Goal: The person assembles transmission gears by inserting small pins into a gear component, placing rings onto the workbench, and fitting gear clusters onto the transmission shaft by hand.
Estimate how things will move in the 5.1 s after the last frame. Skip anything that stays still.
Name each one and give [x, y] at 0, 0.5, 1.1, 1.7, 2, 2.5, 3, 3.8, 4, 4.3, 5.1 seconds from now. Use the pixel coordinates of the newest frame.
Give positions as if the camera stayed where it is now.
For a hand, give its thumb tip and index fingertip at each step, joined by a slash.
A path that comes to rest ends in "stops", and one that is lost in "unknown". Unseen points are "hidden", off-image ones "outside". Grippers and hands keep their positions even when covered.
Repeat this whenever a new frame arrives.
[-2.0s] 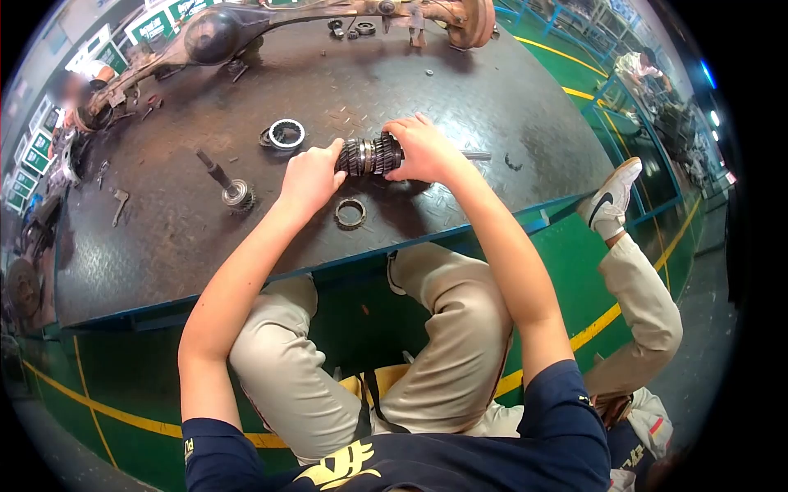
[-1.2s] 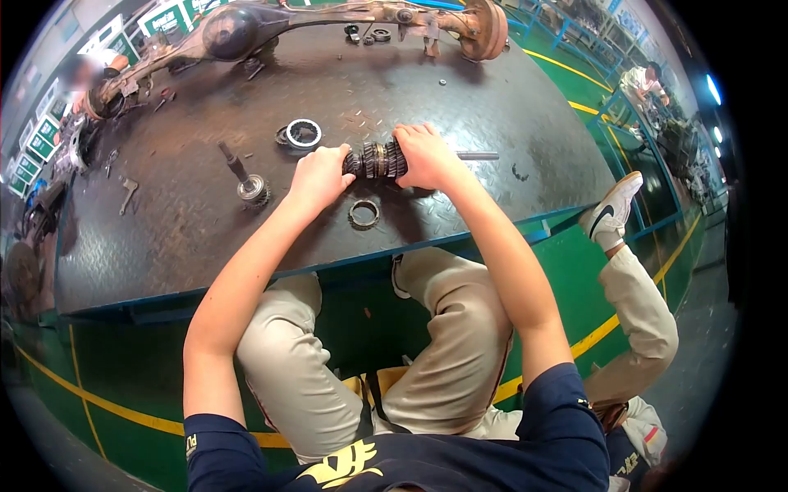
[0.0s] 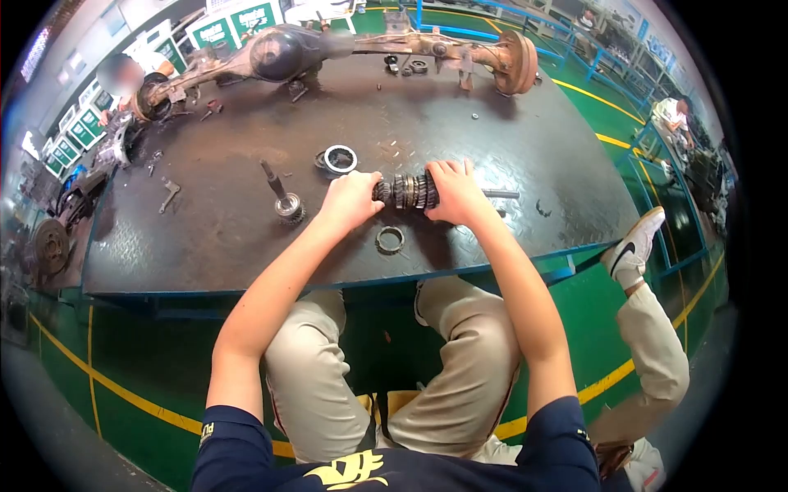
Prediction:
right hand: [432, 212]/[430, 168] [435, 213]/[431, 170] [442, 217]/[432, 164] [461, 208]/[455, 169] [464, 210]/[454, 172] [473, 210]/[462, 172] [475, 205]/[466, 172] [476, 207]/[465, 173] [475, 208]/[464, 173] [475, 213]/[464, 177] [476, 219]/[463, 181]

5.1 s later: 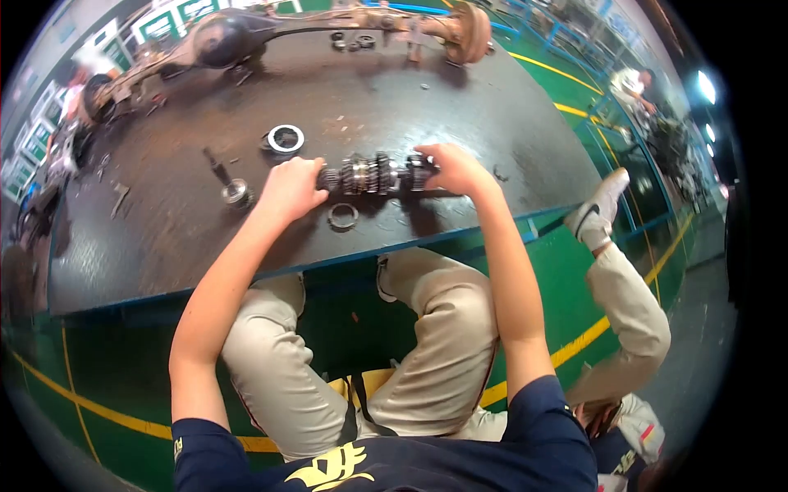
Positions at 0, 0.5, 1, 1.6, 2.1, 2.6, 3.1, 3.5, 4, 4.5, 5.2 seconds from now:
transmission shaft with gears: [379, 175] [381, 173] [380, 168] [377, 166] [370, 165] stops
left hand: [322, 192]/[318, 168] [319, 191]/[322, 159] [328, 188]/[327, 158] [322, 186]/[319, 161] [323, 183]/[316, 166] [323, 185]/[316, 165] [324, 185]/[316, 166] [325, 188]/[319, 156] [354, 180]/[346, 154] [350, 181]/[344, 152] [348, 185]/[345, 150]
right hand: [431, 188]/[415, 150] [425, 185]/[423, 169] [421, 182]/[419, 145] [417, 189]/[406, 135] [386, 190]/[371, 136] [388, 187]/[374, 142] [383, 186]/[369, 141] [374, 183]/[365, 146] [375, 177]/[366, 144] [376, 176]/[371, 145] [377, 181]/[373, 149]

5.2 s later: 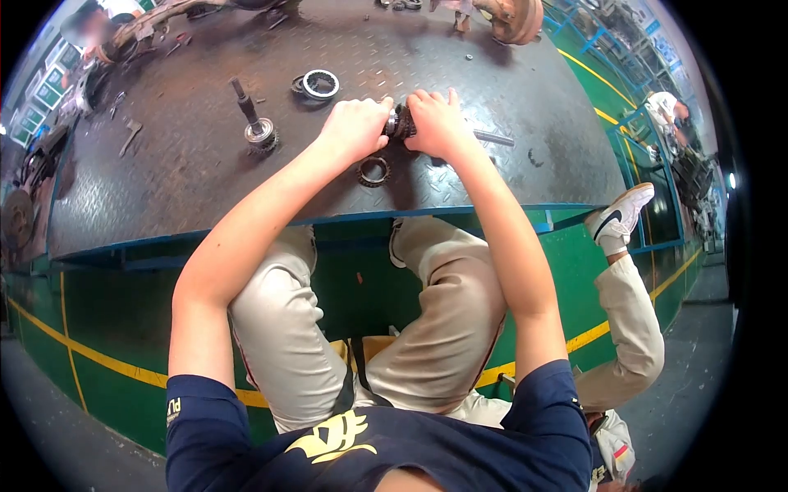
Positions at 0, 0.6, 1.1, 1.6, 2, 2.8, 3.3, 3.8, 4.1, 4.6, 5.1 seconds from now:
left hand: [383, 140]/[386, 103] [380, 138]/[385, 102] [383, 138]/[378, 103] [389, 134]/[386, 104] [385, 135]/[385, 98] [326, 126]/[331, 104] [331, 120]/[338, 110] [334, 125]/[336, 114] [341, 135]/[342, 127] [314, 129]/[332, 94] [333, 128]/[347, 97]
right hand: [414, 140]/[414, 107] [402, 136]/[402, 105] [398, 134]/[397, 108] [404, 134]/[395, 102] [471, 125]/[472, 91] [478, 152]/[472, 136] [473, 148]/[474, 141] [479, 151]/[474, 129] [478, 150]/[472, 136] [445, 138]/[447, 125] [444, 144]/[443, 125]

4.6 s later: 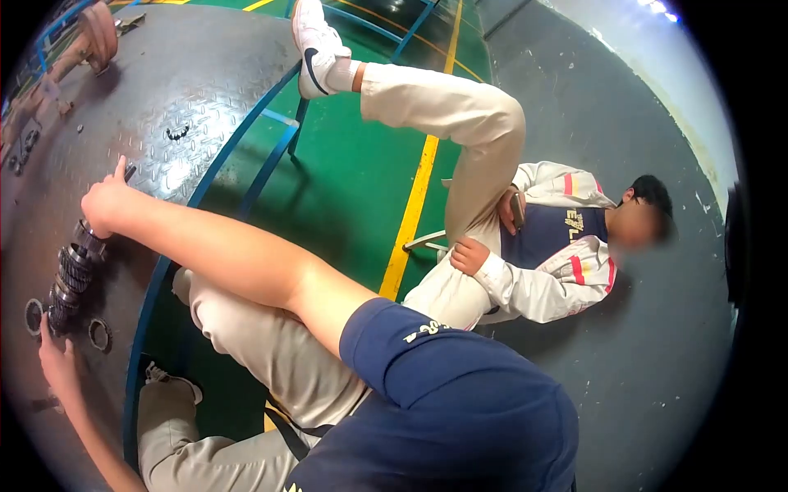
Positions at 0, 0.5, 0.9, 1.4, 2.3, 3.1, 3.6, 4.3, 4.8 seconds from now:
left hand: [64, 346]/[42, 314] [65, 335]/[45, 306] [65, 335]/[45, 309] [65, 333]/[44, 306] [67, 336]/[44, 311] [67, 330]/[52, 323] [70, 331]/[51, 321] [67, 340]/[47, 317] [64, 323]/[47, 306]
right hand: [106, 229]/[102, 213] [109, 237]/[98, 221] [103, 246]/[90, 222] [103, 254]/[89, 231] [107, 254]/[91, 234] [106, 245]/[79, 223] [105, 246]/[80, 224] [104, 242]/[79, 223] [98, 226]/[71, 211]

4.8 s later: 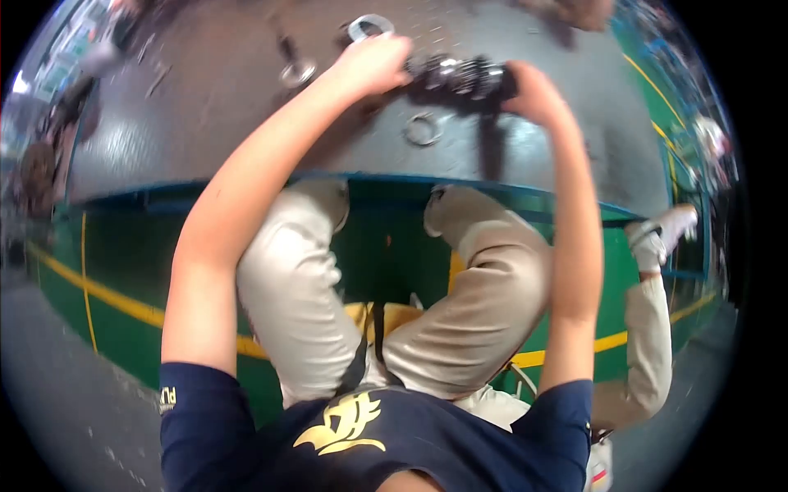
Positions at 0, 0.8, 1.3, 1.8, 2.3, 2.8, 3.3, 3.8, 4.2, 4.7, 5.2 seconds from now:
transmission shaft with gears: [468, 79] [470, 78] [466, 94] [469, 87] [469, 83] [469, 86] [469, 81] [476, 84] [459, 88] [473, 79] [485, 82]
left hand: [402, 79]/[405, 52] [399, 74]/[401, 53] [394, 91]/[396, 69] [405, 83]/[408, 60] [402, 82]/[405, 63] [402, 90]/[401, 69] [402, 83]/[403, 64] [404, 82]/[418, 51] [400, 83]/[412, 53] [391, 73]/[410, 43] [426, 84]/[427, 60]
right hand: [508, 103]/[505, 66] [504, 109]/[504, 75] [507, 127]/[506, 99] [502, 121]/[505, 86] [505, 115]/[505, 85] [507, 121]/[505, 89] [504, 110]/[503, 80] [520, 86]/[516, 61] [505, 79]/[507, 75] [524, 79]/[528, 79] [525, 78]/[522, 78]

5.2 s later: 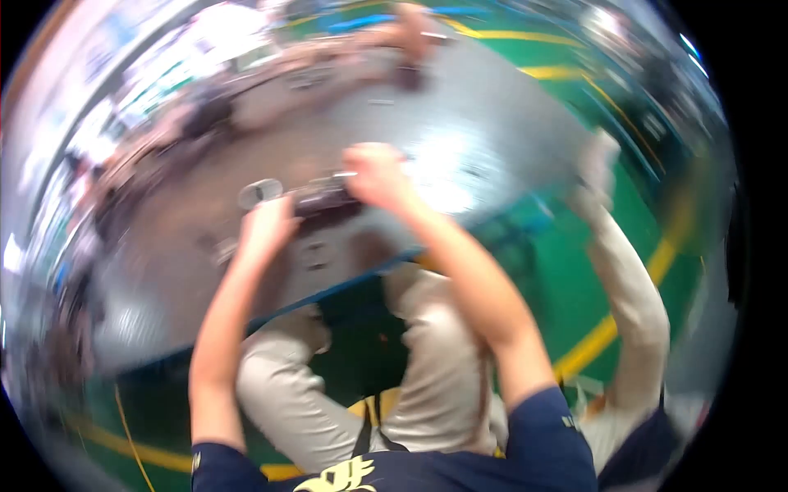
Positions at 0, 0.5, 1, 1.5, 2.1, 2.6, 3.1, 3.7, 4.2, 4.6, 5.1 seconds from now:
transmission shaft with gears: [332, 193] [336, 187] [338, 186] [328, 190] [334, 193] [329, 191] [316, 192] [324, 194] [329, 191] stops
left hand: [296, 221]/[292, 201] [287, 218]/[284, 208] [294, 211]/[293, 210] [288, 218]/[287, 189] [284, 222]/[285, 190] [282, 222]/[283, 192] [272, 215]/[275, 184] [270, 218]/[274, 186] [285, 210]/[291, 181] [287, 224]/[284, 197] [287, 223]/[285, 196]
right hand: [353, 170]/[354, 170] [373, 192]/[356, 157] [371, 194]/[348, 161] [356, 192]/[351, 175] [353, 194]/[354, 170] [353, 199]/[351, 173] [335, 207]/[338, 172] [348, 198]/[350, 168] [362, 196]/[365, 183] [380, 203]/[375, 180] [375, 197]/[369, 177]

